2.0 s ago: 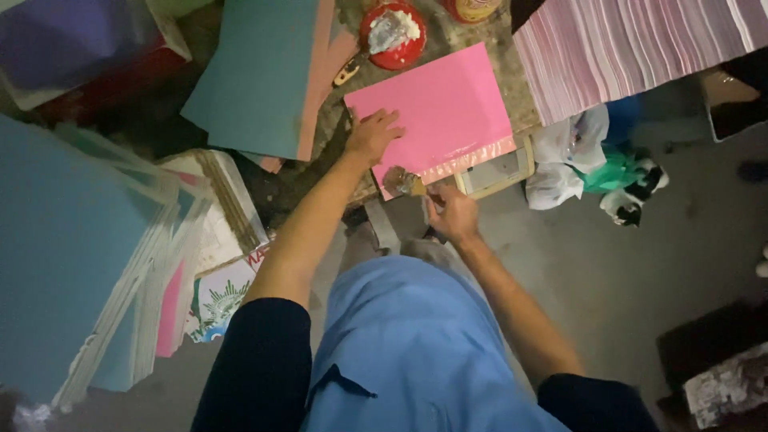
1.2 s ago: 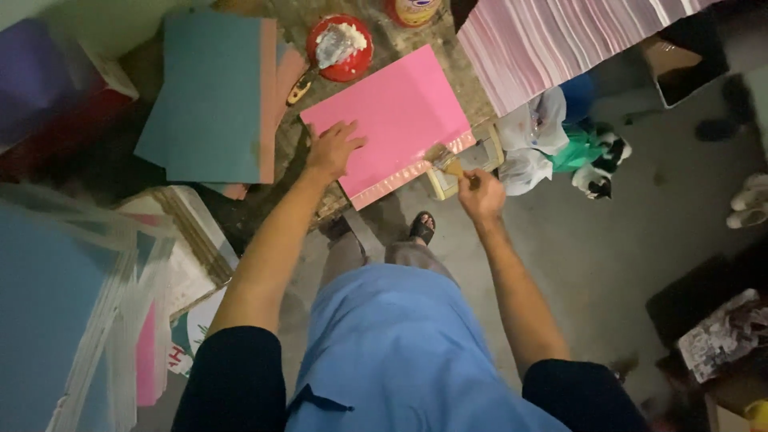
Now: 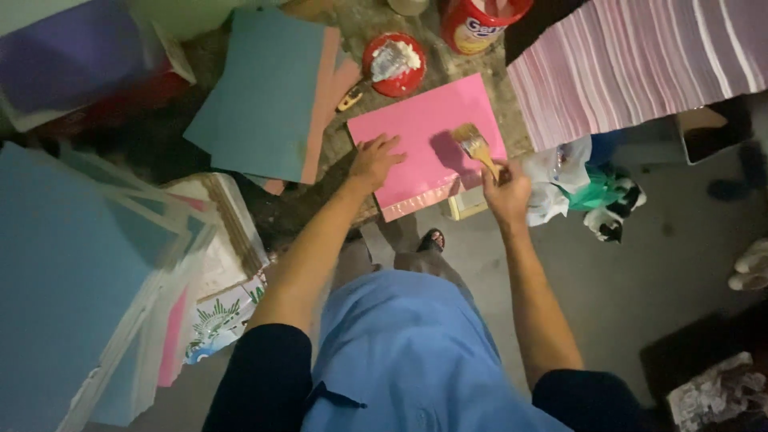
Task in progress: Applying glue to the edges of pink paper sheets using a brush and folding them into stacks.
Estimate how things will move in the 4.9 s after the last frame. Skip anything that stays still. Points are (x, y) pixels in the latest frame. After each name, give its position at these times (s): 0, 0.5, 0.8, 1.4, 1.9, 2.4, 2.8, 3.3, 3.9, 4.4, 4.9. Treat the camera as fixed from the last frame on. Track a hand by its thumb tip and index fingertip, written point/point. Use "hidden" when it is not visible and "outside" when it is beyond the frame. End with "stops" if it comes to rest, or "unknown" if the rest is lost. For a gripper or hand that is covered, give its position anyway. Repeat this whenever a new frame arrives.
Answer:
wooden-handled glue brush: (478, 149) (444, 67) (434, 61) (442, 72) (442, 72) (442, 72) (442, 72) (442, 72) (437, 67) (435, 200) (506, 195)
left hand: (379, 182)/(406, 158) (393, 168)/(407, 156) (387, 153)/(405, 153) (441, 209)/(442, 159) (439, 203)/(444, 158) (441, 204)/(444, 156) (444, 205)/(445, 157) (392, 178)/(401, 160) stops
right hand: (482, 168)/(492, 161) (464, 75)/(459, 61) (451, 55)/(449, 55) (481, 181)/(479, 159) (466, 199)/(456, 163) (466, 197)/(456, 162) (462, 198)/(454, 162) (438, 94)/(436, 97) (449, 67)/(444, 47) (452, 207)/(451, 204) (498, 208)/(506, 208)

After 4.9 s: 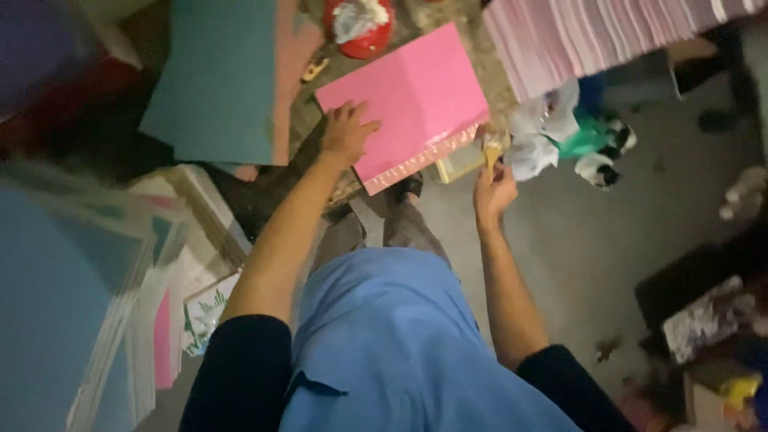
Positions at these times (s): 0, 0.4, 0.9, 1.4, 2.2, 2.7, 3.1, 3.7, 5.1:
wooden-handled glue brush: (492, 152) (499, 145) (484, 149) (437, 173) (396, 199) (397, 19) (395, 12) (408, 9) (408, 9)
left hand: (365, 151)/(378, 129) (365, 149)/(378, 126) (365, 150)/(378, 128) (367, 148)/(381, 125) (372, 145)/(377, 127) (406, 186)/(394, 127) (405, 180)/(394, 121) (453, 156)/(459, 104) (462, 153)/(466, 102)
right hand: (485, 168)/(493, 166) (493, 158)/(500, 156) (481, 164)/(487, 159) (437, 194)/(441, 188) (409, 214)/(409, 206) (430, 14)/outside (415, 25)/outside (501, 139)/(497, 123) (497, 131)/(499, 124)

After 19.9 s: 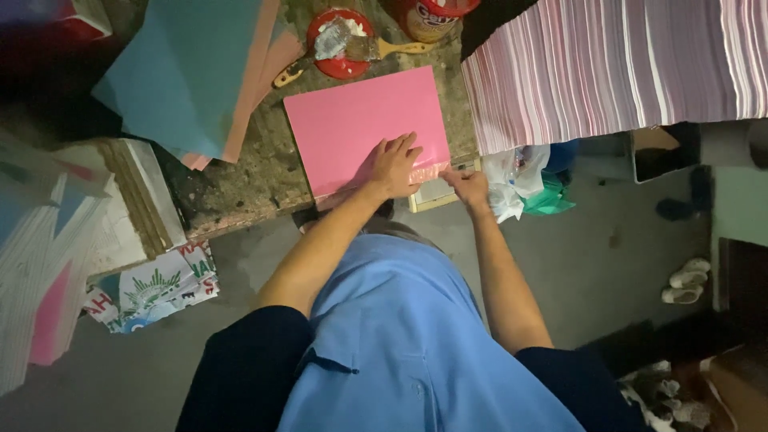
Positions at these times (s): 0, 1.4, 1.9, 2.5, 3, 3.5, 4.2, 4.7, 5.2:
left hand: (417, 186)/(421, 149) (308, 190)/(318, 196) (309, 193)/(318, 188) (306, 190)/(301, 181) (318, 189)/(307, 181) (335, 178)/(317, 151) (366, 124)/(368, 73) (363, 122)/(364, 71) (370, 100)/(394, 56)
right hand: (443, 173)/(447, 180) (339, 219)/(320, 167) (330, 202)/(313, 162) (331, 197)/(331, 158) (424, 121)/(435, 114) (463, 131)/(467, 123) (425, 141)/(434, 113) (414, 100)/(432, 75) (421, 99)/(421, 86)

